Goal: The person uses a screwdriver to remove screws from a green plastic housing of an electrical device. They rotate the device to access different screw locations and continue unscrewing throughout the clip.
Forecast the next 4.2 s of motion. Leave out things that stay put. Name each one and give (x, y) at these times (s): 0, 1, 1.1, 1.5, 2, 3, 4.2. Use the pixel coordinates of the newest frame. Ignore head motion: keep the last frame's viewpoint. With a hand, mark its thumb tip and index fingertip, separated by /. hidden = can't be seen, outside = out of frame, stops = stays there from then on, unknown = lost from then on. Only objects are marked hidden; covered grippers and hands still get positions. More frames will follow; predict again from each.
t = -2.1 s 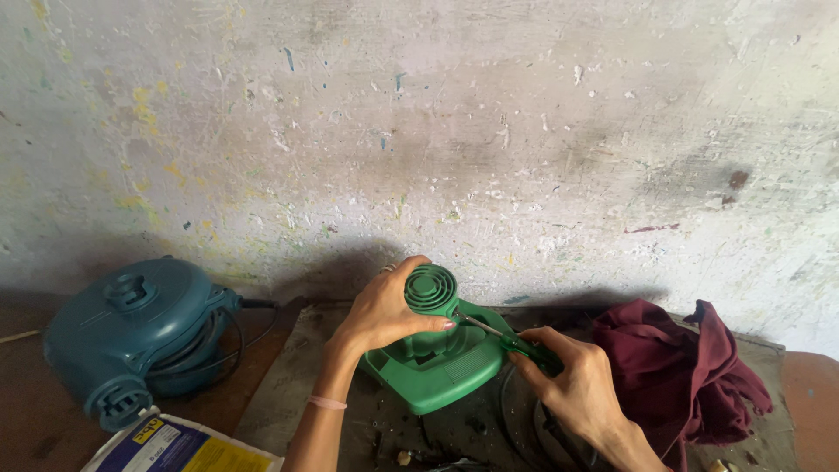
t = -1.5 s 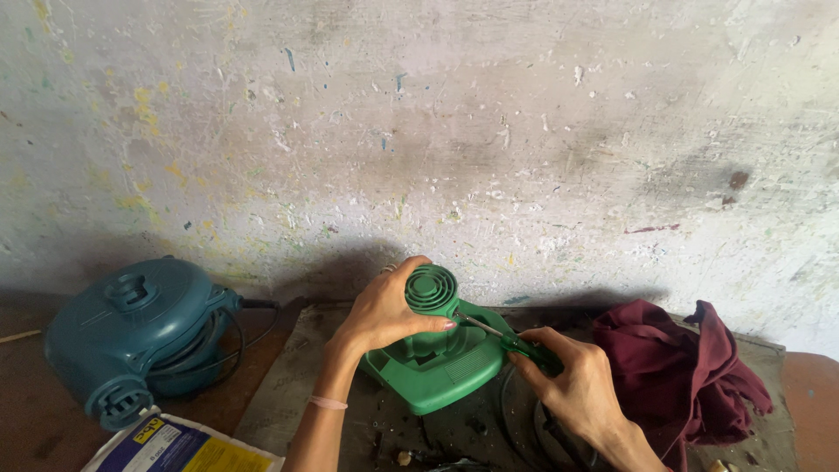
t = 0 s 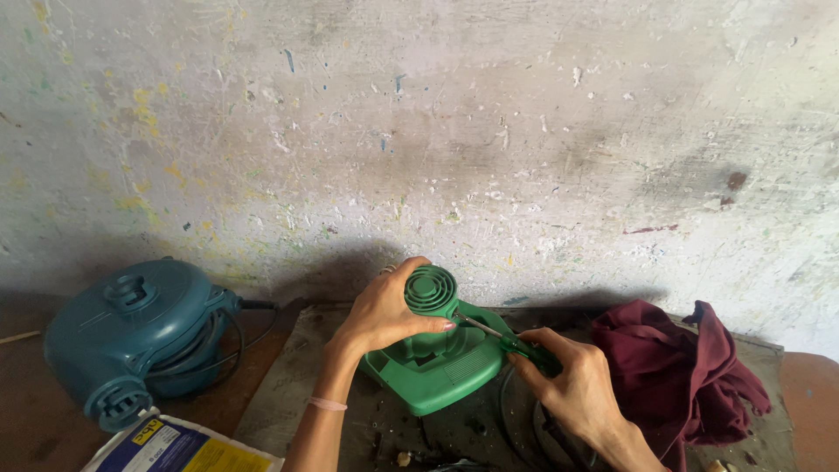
right hand: (517, 359)/(523, 340) (516, 358)/(523, 342) (518, 350)/(524, 338) (525, 364)/(525, 342) (524, 348)/(524, 331) (526, 344)/(525, 332) (528, 355)/(525, 338)

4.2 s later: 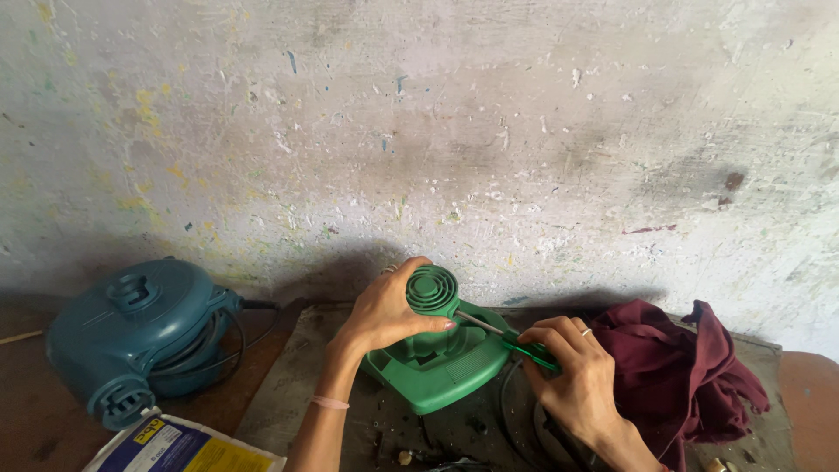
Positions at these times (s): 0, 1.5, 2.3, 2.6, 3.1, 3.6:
left hand: (448, 329)/(430, 269) (447, 330)/(430, 272) (447, 329)/(430, 269) (447, 329)/(431, 272) (446, 329)/(428, 270) (451, 310)/(424, 261)
right hand: (528, 355)/(525, 338) (523, 346)/(524, 330) (522, 350)/(528, 332) (516, 354)/(522, 331) (522, 353)/(527, 336) (511, 359)/(532, 335)

